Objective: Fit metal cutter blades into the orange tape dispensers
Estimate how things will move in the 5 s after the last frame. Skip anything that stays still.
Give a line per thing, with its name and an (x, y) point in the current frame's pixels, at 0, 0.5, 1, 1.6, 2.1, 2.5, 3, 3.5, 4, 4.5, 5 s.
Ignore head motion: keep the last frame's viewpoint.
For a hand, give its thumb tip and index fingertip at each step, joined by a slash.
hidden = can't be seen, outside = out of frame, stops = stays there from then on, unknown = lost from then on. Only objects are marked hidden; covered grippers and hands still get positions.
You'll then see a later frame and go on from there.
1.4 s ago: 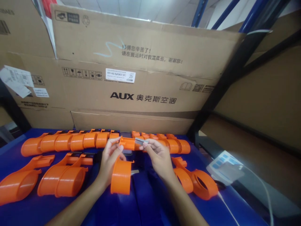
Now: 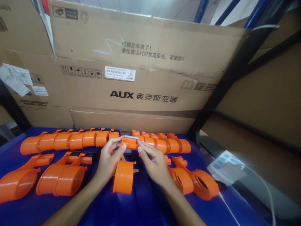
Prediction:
orange tape dispenser: (124, 171) (116, 164) (108, 157) (111, 161) (126, 170) (127, 175) (125, 176) (124, 176) stops
metal cutter blade: (131, 137) (123, 133) (115, 129) (120, 131) (128, 136) (132, 139) (130, 140) (127, 140) stops
black plastic blade clip: hidden hidden hidden hidden (141, 141) (133, 144) (133, 144) (127, 144) stops
right hand: (139, 147)/(135, 140) (126, 166)/(119, 160) (118, 180)/(115, 179) (127, 163)/(126, 162) (144, 144)/(145, 138) (138, 147)/(138, 142) (138, 147)/(137, 143) (141, 146)/(138, 146) (135, 162)/(136, 160) (140, 145)/(138, 145) (137, 146)/(139, 148)

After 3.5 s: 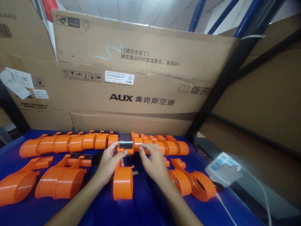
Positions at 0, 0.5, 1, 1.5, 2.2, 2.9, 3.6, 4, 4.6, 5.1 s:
orange tape dispenser: (123, 178) (123, 177) (124, 177) (124, 176) (124, 178) (122, 187) (123, 187) (119, 174) (121, 185) (123, 195)
small blue side cap: hidden hidden (139, 145) (136, 147) (135, 151) (137, 154) (130, 151) (119, 142) (124, 150) (130, 157)
left hand: (128, 150)/(125, 143) (127, 151)/(125, 143) (127, 150)/(125, 143) (127, 148)/(125, 143) (127, 149)/(125, 143) (132, 153)/(128, 141) (135, 154)/(137, 148) (119, 139)/(125, 141) unknown
right hand: (140, 148)/(137, 148) (134, 165)/(135, 162) (139, 147)/(137, 147) (136, 148)/(138, 150) (134, 152)/(136, 158) (140, 146)/(135, 142) (134, 149)/(141, 154) (132, 161)/(130, 160) (138, 159)/(137, 156) (144, 149)/(146, 148)

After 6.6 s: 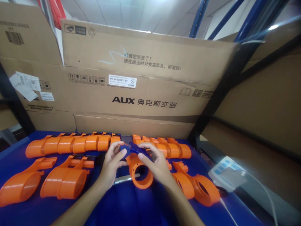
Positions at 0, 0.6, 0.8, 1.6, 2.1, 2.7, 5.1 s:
orange tape dispenser: (139, 169) (138, 169) (136, 169) (122, 149) (136, 156) (133, 157) hidden
translucent blue dispenser guard: (139, 151) (137, 152) (138, 154) (133, 157) (137, 142) (143, 144) hidden
left hand: (126, 149)/(124, 143) (123, 150)/(121, 140) (119, 148)/(122, 139) (127, 151)/(119, 141) (128, 157)/(124, 137) (132, 167)/(130, 146) unknown
right hand: (139, 153)/(139, 146) (137, 157)/(136, 147) (136, 159)/(136, 146) (132, 164)/(133, 145) (143, 151)/(143, 140) (153, 145)/(141, 148) (160, 147)/(145, 153)

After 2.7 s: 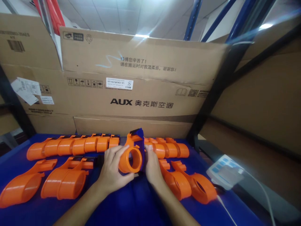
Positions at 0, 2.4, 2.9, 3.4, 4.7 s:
orange tape dispenser: (23, 186) hidden (99, 182) (124, 178) (110, 176)
right hand: (150, 145)/(139, 148) (156, 146)/(142, 152) (132, 154)/(126, 152) (138, 146)/(136, 161) (126, 164)/(129, 175)

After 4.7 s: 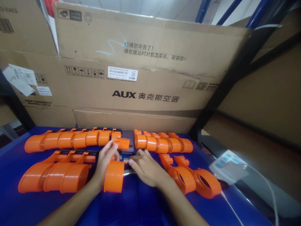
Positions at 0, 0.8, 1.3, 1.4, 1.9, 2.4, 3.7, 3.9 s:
orange tape dispenser: (114, 172) (122, 178) (122, 180) (123, 180) (127, 179) (122, 175) (115, 171) (115, 172)
metal cutter blade: hidden (142, 145) (142, 146) (142, 145) (139, 143) (133, 140) (121, 136) (122, 137)
left hand: (117, 144)/(119, 142) (123, 148)/(121, 140) (124, 149)/(122, 140) (125, 149)/(123, 140) (126, 150)/(121, 141) (122, 147)/(118, 141) (116, 143)/(113, 137) (117, 144)/(114, 138)
right hand: (129, 159)/(132, 169) (140, 145)/(138, 142) (140, 146)/(138, 143) (140, 146)/(138, 143) (143, 144)/(142, 138) (141, 147)/(137, 139) (124, 164)/(120, 163) (122, 164)/(117, 161)

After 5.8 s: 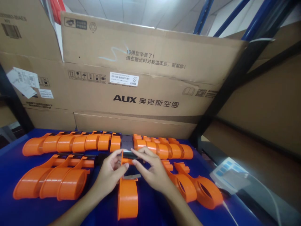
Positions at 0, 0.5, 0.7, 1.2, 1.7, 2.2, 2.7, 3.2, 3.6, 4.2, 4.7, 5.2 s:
orange tape dispenser: (127, 193) (125, 190) (126, 190) (126, 191) (126, 191) (124, 190) (123, 190) (123, 190) (123, 190) (127, 203) (122, 202) (112, 185)
small blue side cap: hidden hidden hidden hidden (139, 155) (137, 157) (135, 159) (134, 161) (132, 161) (133, 163) (130, 162) (108, 147)
left hand: (130, 162)/(127, 151) (127, 159)/(124, 151) (128, 159)/(125, 151) (128, 160)/(125, 152) (128, 160)/(125, 151) (127, 158)/(124, 151) (127, 158)/(124, 152) (127, 158)/(124, 151) (127, 158)/(123, 150) (135, 171)/(133, 148) (129, 161)/(132, 155) (106, 145)/(117, 153)
right hand: (135, 159)/(131, 148) (145, 162)/(145, 164) (146, 165)/(147, 162) (144, 166)/(145, 163) (143, 156)/(143, 157) (137, 155)/(141, 155) (136, 160)/(138, 166) (135, 162)/(138, 168) (133, 162)/(137, 167) (139, 158)/(136, 149) (133, 161)/(140, 160) (126, 183)/(124, 188)

